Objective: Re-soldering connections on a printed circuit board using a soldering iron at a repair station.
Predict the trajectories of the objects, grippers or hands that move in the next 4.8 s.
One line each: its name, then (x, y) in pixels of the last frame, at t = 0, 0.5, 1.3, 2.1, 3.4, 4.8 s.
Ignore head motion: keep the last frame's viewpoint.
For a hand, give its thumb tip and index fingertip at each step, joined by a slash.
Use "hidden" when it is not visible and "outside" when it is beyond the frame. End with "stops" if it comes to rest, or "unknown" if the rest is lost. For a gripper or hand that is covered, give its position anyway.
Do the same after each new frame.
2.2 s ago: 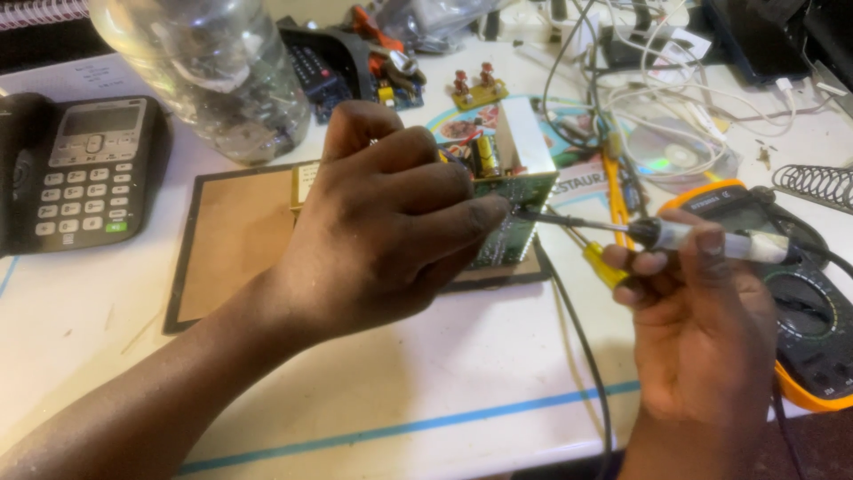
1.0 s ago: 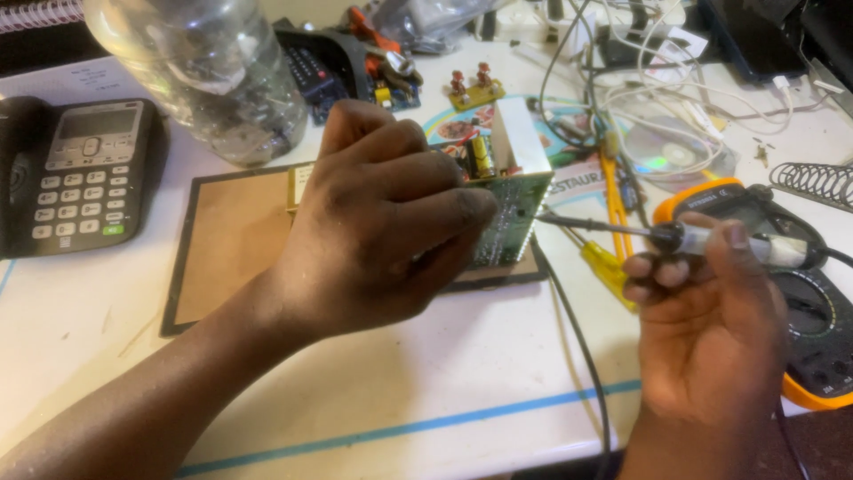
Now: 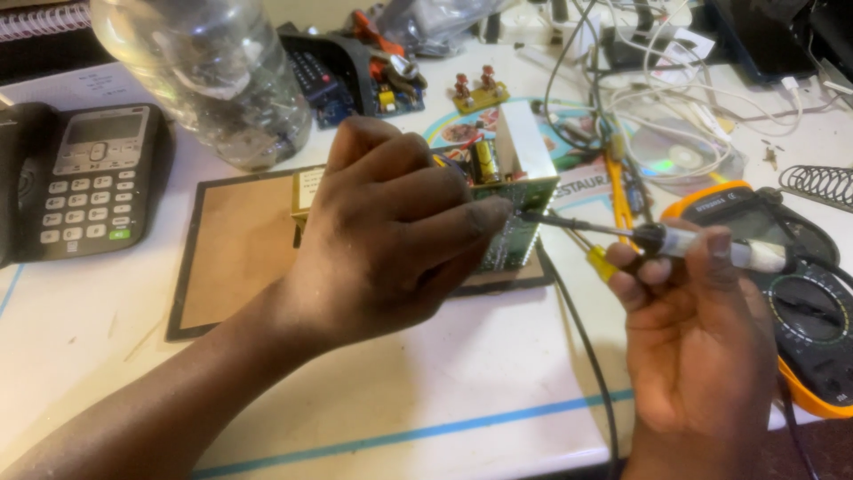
soldering iron with translucent handle: (676, 241) (678, 243) (706, 244) (749, 266) (689, 271) (739, 244)
green circuit board on wooden base: (498, 237) (498, 237) (498, 237) (458, 234) (425, 186) (426, 201)
left hand: (496, 212)/(493, 218) (494, 210)/(495, 213) (494, 208)/(489, 216) (376, 280)/(378, 276) (361, 158)/(331, 220) (367, 181)/(330, 236)
right hand: (719, 241)/(673, 236) (726, 243)/(676, 235) (752, 239)/(713, 254) (787, 252)/(758, 266) (730, 321)/(737, 268) (799, 275)/(795, 227)

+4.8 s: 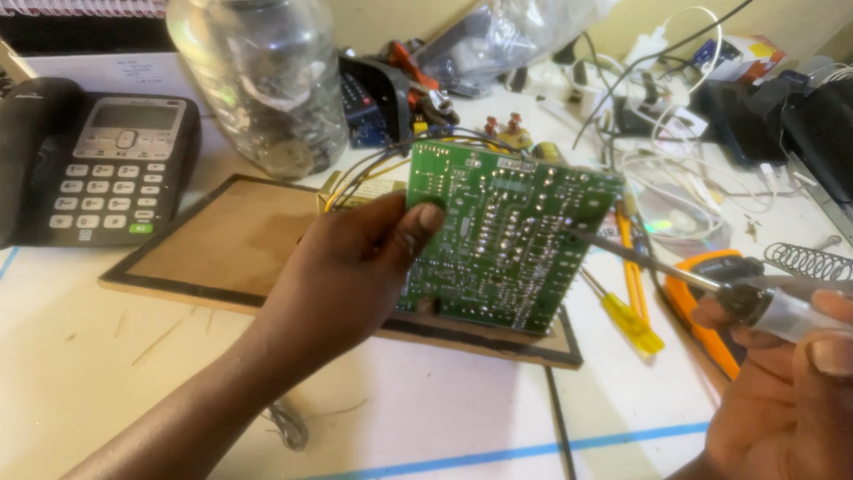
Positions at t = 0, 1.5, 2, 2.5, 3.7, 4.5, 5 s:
soldering iron with translucent handle: (770, 312) (795, 343) (766, 327) (766, 334) (795, 329) (756, 355) (770, 337)
left hand: (437, 213)/(391, 261) (435, 215)/(398, 262) (435, 216)/(394, 265) (435, 217)/(394, 264) (416, 197)/(361, 257) stops
right hand: (824, 345)/(819, 303) (845, 368)/(789, 324) (821, 362)/(777, 314) (829, 380)/(797, 328) (841, 371)/(831, 313) (846, 387)/(830, 329) (852, 380)/(839, 321)

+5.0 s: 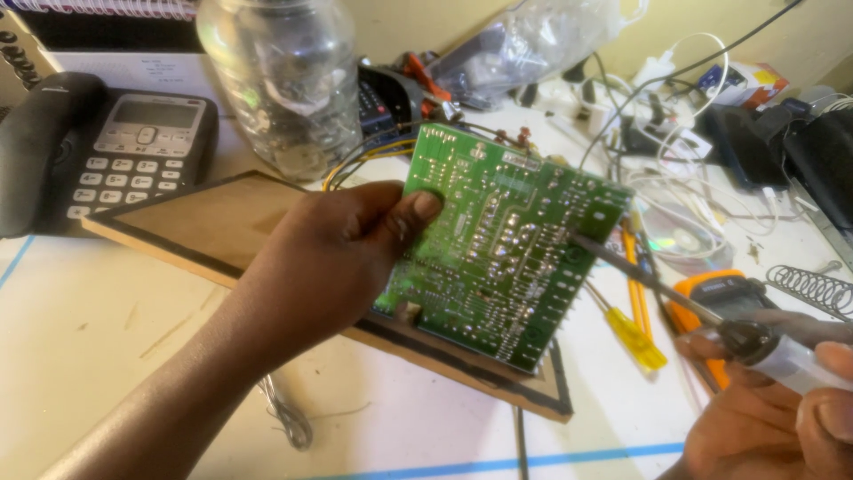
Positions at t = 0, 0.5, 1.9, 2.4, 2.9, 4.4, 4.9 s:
soldering iron with translucent handle: (776, 356) (778, 357) (817, 340) (797, 382) (775, 375) (752, 384) (722, 365)
left hand: (434, 201)/(376, 257) (435, 201)/(376, 256) (435, 202)/(379, 259) (435, 196)/(382, 252) (437, 197)/(383, 253) (435, 203)/(386, 260) (436, 203)/(396, 264)
right hand: outside/(844, 343) (839, 399)/(829, 341) (825, 340)/(826, 393) (786, 334)/(842, 362) (803, 345)/(817, 373) (780, 381)/(735, 382) (775, 384)/(750, 360)

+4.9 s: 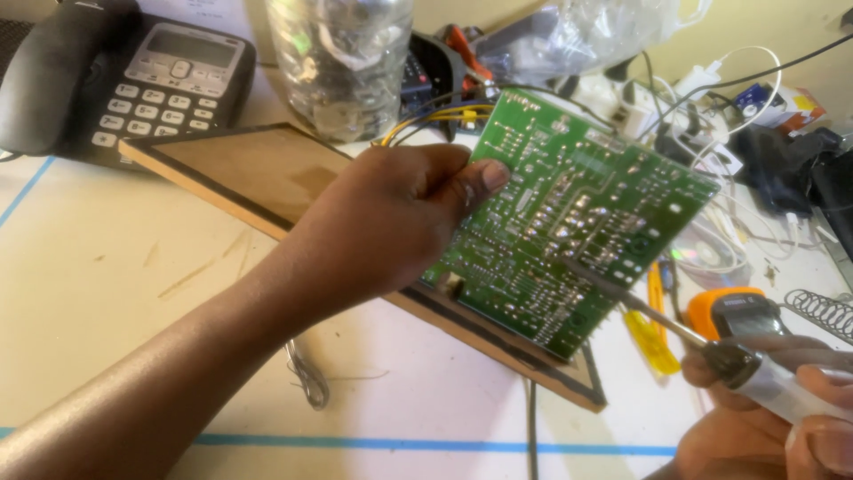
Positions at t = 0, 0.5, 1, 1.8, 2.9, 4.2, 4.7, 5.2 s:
soldering iron with translucent handle: (757, 377) (768, 356) (770, 340) (761, 351) (794, 360) hidden hidden (730, 382)
left hand: (500, 177)/(453, 234) (502, 177)/(427, 225) (499, 176)/(435, 230) stops
right hand: (813, 401)/(788, 376) (821, 375)/(778, 314) (814, 354)/(779, 327) (815, 354)/(755, 309) (852, 395)/(817, 341) unknown

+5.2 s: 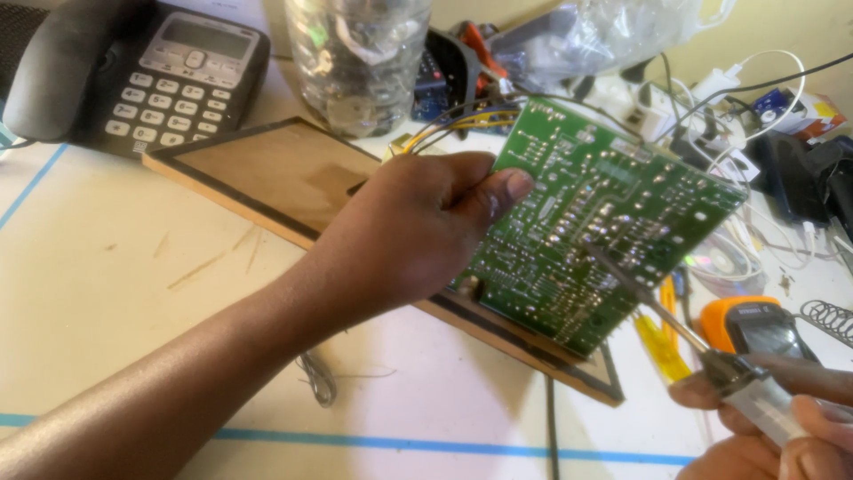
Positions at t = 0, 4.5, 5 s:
soldering iron with translucent handle: (749, 391) hidden (825, 384)

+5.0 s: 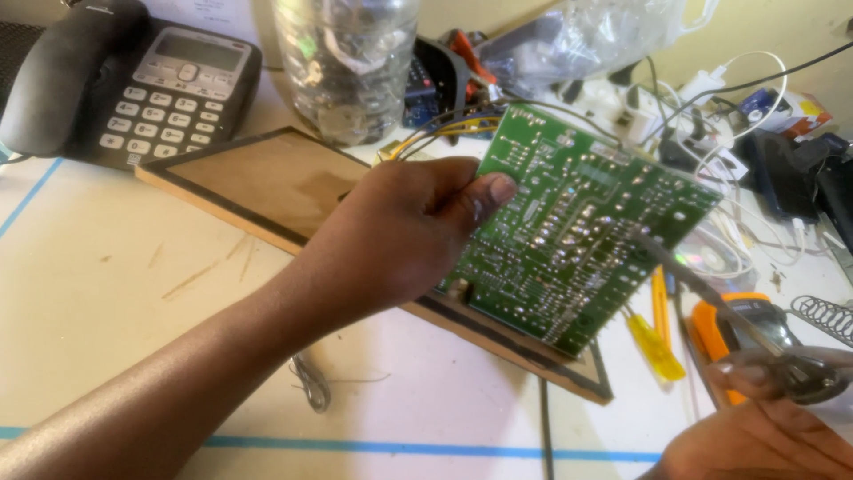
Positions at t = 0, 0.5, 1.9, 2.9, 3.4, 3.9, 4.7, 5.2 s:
soldering iron with translucent handle: (816, 379) outside (795, 384) (813, 386) outside outside outside outside
green circuit board on wooden base: (564, 229) (562, 237) (563, 236) (560, 239) (554, 254) (556, 283) stops
left hand: (505, 186)/(449, 239) (505, 193)/(453, 242) (505, 191)/(451, 241) (505, 191)/(451, 245) (507, 224)/(446, 266) (514, 265)/(459, 294) (509, 274)/(462, 295) (513, 268)/(471, 288)
right hand: (698, 381)/(689, 364) outside/(843, 394) outside/(849, 404) outside outside outside outside (636, 247)/(624, 213)

